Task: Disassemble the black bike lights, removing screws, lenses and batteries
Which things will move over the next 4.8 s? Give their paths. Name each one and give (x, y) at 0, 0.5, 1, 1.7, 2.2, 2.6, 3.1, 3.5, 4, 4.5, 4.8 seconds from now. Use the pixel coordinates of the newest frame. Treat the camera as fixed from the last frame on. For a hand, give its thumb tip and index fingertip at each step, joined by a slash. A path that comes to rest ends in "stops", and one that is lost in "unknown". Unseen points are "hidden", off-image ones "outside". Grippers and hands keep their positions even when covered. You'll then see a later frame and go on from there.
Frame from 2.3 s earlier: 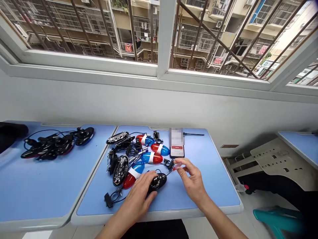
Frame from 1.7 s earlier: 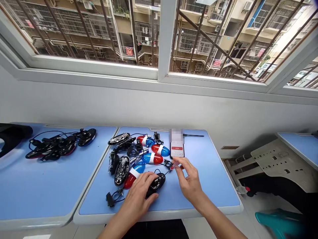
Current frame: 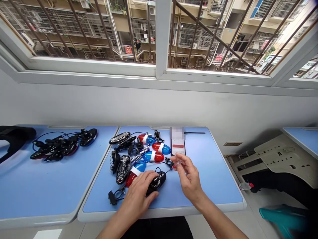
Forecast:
black oval bike light body: (157, 181) (157, 181) (156, 180) (156, 180) (155, 173) (152, 171) (145, 169) (154, 167) (153, 166) (152, 158) (153, 158)
red, white and blue lens cover: hidden hidden hidden hidden (162, 174) (158, 182) (163, 179) (171, 177) (174, 177) (169, 177) (170, 176)
left hand: (154, 190)/(160, 176) (153, 191)/(160, 176) (154, 189)/(159, 176) (154, 188)/(156, 175) (159, 179)/(153, 173) (154, 175)/(150, 169) (146, 164)/(145, 163) (153, 174)/(155, 161) (154, 166)/(151, 159) (149, 153)/(153, 155) (150, 152)/(154, 155)
right hand: (177, 163)/(175, 154) (175, 168)/(173, 163) (176, 164)/(169, 157) (176, 162)/(170, 155) (170, 172)/(168, 166) (165, 183)/(164, 169) (171, 175)/(173, 189) (178, 169)/(186, 188) (181, 171)/(181, 170) (168, 175)/(168, 167) (157, 170)/(156, 171)

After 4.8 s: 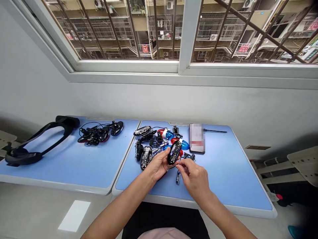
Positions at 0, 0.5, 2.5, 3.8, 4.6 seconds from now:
left hand: (171, 147)/(175, 150) (168, 145)/(174, 149) (173, 154)/(173, 146) (177, 154)/(174, 143) (166, 140)/(172, 144)
right hand: (179, 164)/(177, 165) (174, 167)/(171, 159) (185, 165)/(183, 154) (184, 164)/(182, 152) (177, 150)/(173, 149)

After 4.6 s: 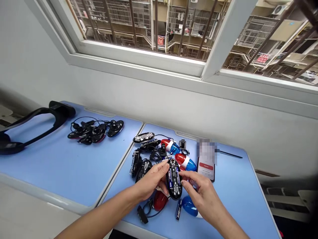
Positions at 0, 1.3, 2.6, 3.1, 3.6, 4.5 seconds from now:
black oval bike light body: (174, 179) (169, 169) (171, 172) (170, 176) (172, 180) (172, 170)
left hand: (172, 164)/(178, 167) (162, 169)/(171, 155) (170, 163)/(168, 151) (173, 168)/(174, 155) (172, 172)/(172, 158) (173, 169)/(167, 149)
right hand: (183, 180)/(178, 175) (172, 183)/(173, 168) (182, 181)/(176, 173) (179, 178)/(178, 185) (183, 177)/(181, 185) (172, 188)/(178, 161)

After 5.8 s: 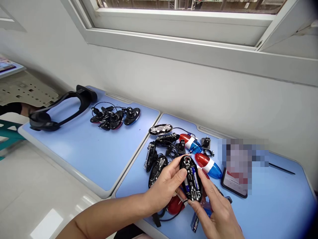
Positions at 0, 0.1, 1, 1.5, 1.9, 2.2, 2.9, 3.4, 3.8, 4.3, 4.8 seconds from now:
black oval bike light body: (191, 179) (190, 179) (190, 178) (188, 178) (188, 180) (189, 187) (191, 189) (189, 187) stops
small red-handled screwdriver: hidden hidden hidden hidden hidden hidden hidden hidden (216, 220) (241, 211) hidden
left hand: (187, 167)/(190, 155) (188, 166)/(189, 155) (187, 167)/(188, 153) (188, 169)/(192, 157) (192, 172)/(187, 151) (194, 183)/(193, 159) (196, 186)/(195, 163) (192, 178)/(194, 160) (191, 178)/(189, 157) (191, 187)/(190, 161) (190, 188)/(189, 161)
right hand: (195, 197)/(200, 170) (195, 197)/(200, 169) (194, 196)/(200, 171) (192, 197)/(199, 171) (203, 196)/(197, 186) (201, 198)/(197, 201) (201, 198)/(199, 206) (226, 211)/(219, 201) (203, 196)/(200, 199) (201, 198)/(199, 212) (199, 199)/(198, 180)

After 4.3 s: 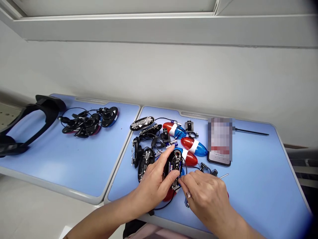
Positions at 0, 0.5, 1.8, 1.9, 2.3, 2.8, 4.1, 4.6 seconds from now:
black oval bike light body: (174, 169) (174, 169) (176, 175) stops
small red-handled screwdriver: (221, 177) hidden hidden hidden hidden hidden (235, 185) (225, 177)
right hand: (185, 176)/(186, 189) (185, 177)/(182, 161) (184, 176)/(178, 162) (181, 176)/(178, 163) (182, 178)/(178, 164) (183, 181)/(178, 165) (186, 180)/(184, 164) (189, 180)/(189, 193)

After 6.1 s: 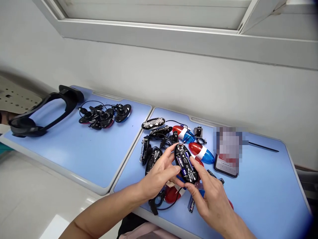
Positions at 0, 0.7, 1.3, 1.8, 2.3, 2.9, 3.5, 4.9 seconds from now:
left hand: (187, 166)/(183, 143) (181, 156)/(182, 144) (180, 154)/(182, 142) (180, 152)/(184, 145) (179, 153)/(183, 145) (179, 153)/(184, 147) (183, 159)/(184, 145) (181, 154)/(186, 147)

